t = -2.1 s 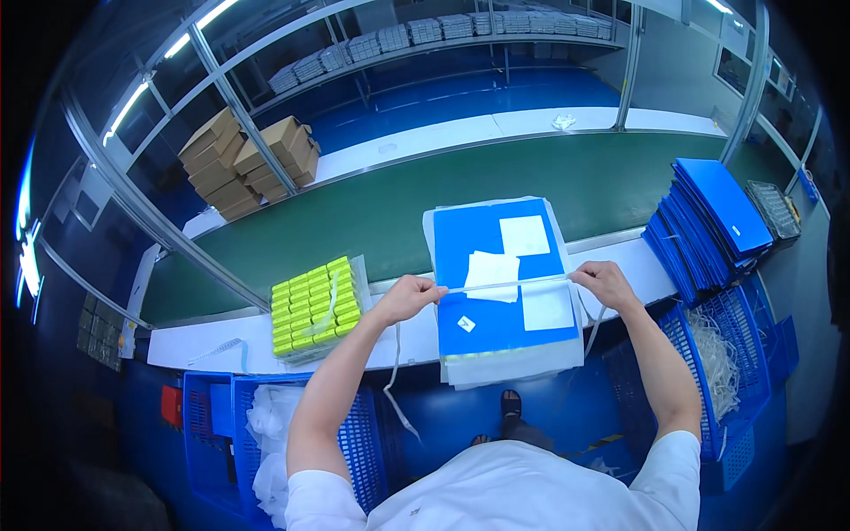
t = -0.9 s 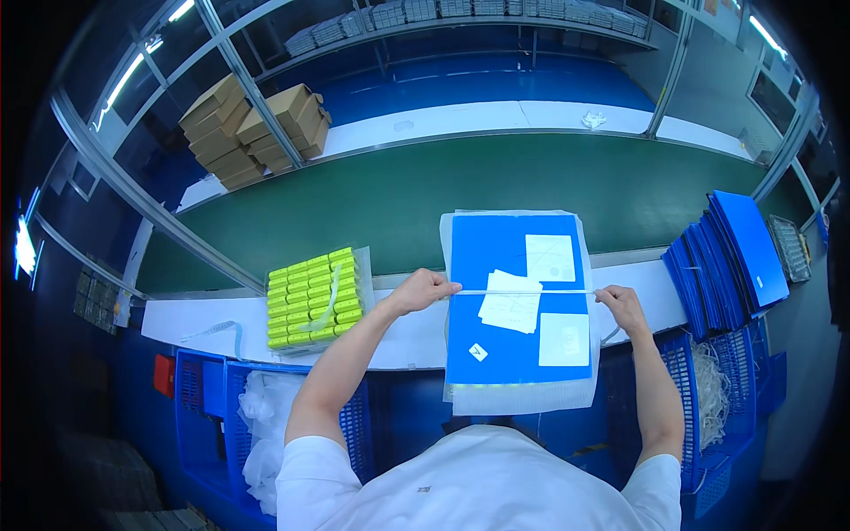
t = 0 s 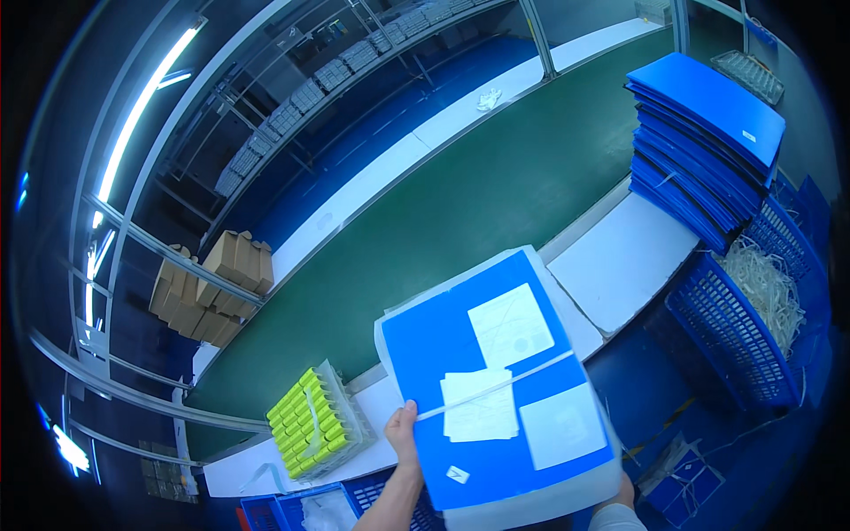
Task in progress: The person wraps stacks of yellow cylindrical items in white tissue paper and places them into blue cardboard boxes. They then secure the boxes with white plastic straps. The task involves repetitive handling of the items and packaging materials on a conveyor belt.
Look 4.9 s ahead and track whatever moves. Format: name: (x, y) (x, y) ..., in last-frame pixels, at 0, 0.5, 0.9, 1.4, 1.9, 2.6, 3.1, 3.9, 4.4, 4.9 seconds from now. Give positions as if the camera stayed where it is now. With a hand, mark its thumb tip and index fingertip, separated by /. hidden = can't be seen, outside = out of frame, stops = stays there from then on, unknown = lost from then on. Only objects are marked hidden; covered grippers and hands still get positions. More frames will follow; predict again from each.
stack of blue boards and tissue with white labels: (494, 386) (544, 359) (516, 327) (490, 340) (484, 349) (491, 345) (518, 337) (504, 408) (463, 380) (500, 323)
white plastic strap: (495, 386) (542, 358) (519, 330) (498, 350) (496, 347) (486, 335) (510, 318) (474, 410) (441, 382) (485, 316)
left hand: (408, 402)/(420, 422) (483, 429)/(486, 456) (515, 406)/(513, 435) (499, 412)/(499, 441) (547, 431)/(534, 436) (395, 325)/(400, 341) (416, 331)/(423, 351) (404, 422)/(424, 421) (434, 471)/(458, 471) (490, 413)/(496, 434)
right hand: (569, 394)/(571, 405) (572, 408)/(575, 416) (515, 420)/(515, 419) (466, 331)/(479, 324) (494, 325)/(493, 324) (474, 322)/(477, 309) (622, 302)/(621, 315) (554, 421)/(555, 433) (518, 427)/(514, 440) (503, 468)/(505, 461)

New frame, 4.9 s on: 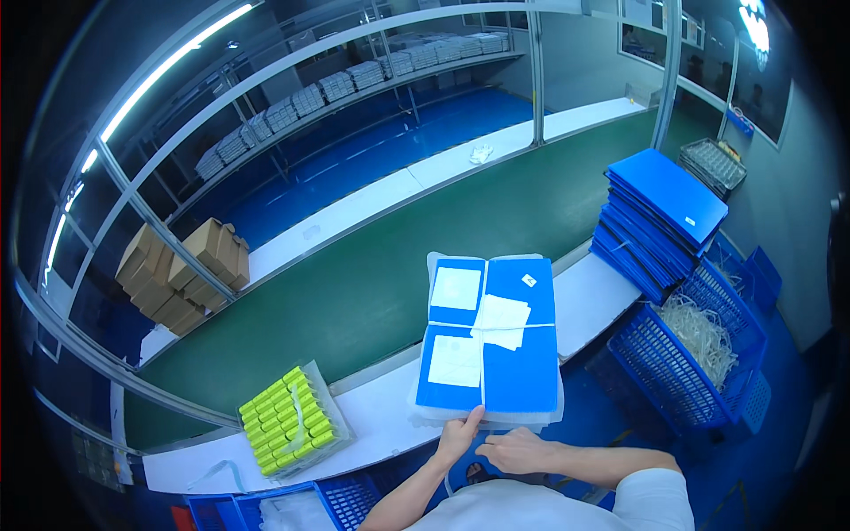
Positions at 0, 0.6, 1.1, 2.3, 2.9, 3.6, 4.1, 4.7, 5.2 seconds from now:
stack of blue boards and tissue with white labels: (489, 337) (467, 351) (467, 353) (467, 353) (467, 353) (467, 353) (467, 353) (462, 351) (461, 350)
white plastic strap: (478, 331) (458, 348) (458, 349) (450, 371) (449, 371) (436, 357) (435, 364) (441, 354) (456, 347)
left hand: (477, 408)/(478, 428) (438, 424)/(445, 430) (387, 423)/(398, 422) (413, 408)/(422, 406) (422, 413)/(427, 411) (401, 406)/(399, 409) (383, 417)/(406, 417) (425, 461)/(440, 472) (267, 281)/(271, 260)
right hand: (488, 454)/(487, 449) (418, 424)/(412, 426) (410, 426)/(406, 431) (421, 400)/(417, 397) (464, 420)/(450, 419) (405, 402)/(404, 401) (404, 391)/(405, 385) (408, 378)/(401, 370) (480, 319)/(476, 316)

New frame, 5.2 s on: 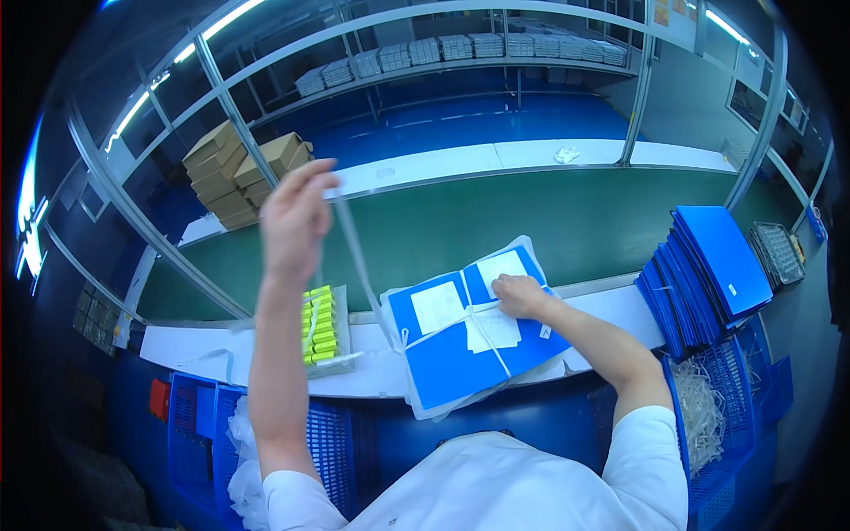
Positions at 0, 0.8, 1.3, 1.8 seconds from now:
stack of blue boards and tissue with white labels: (474, 325) (468, 328) (475, 331) (484, 353)
white plastic strap: (467, 315) (460, 318) (461, 311) (473, 356)
left hand: (317, 197)/(328, 181) (478, 272)/(478, 267) (396, 308)/(404, 302) (398, 381)/(408, 359)
right hand: (500, 302)/(498, 297) (507, 345)/(506, 312) (471, 360)/(487, 334) (466, 364)/(479, 365)

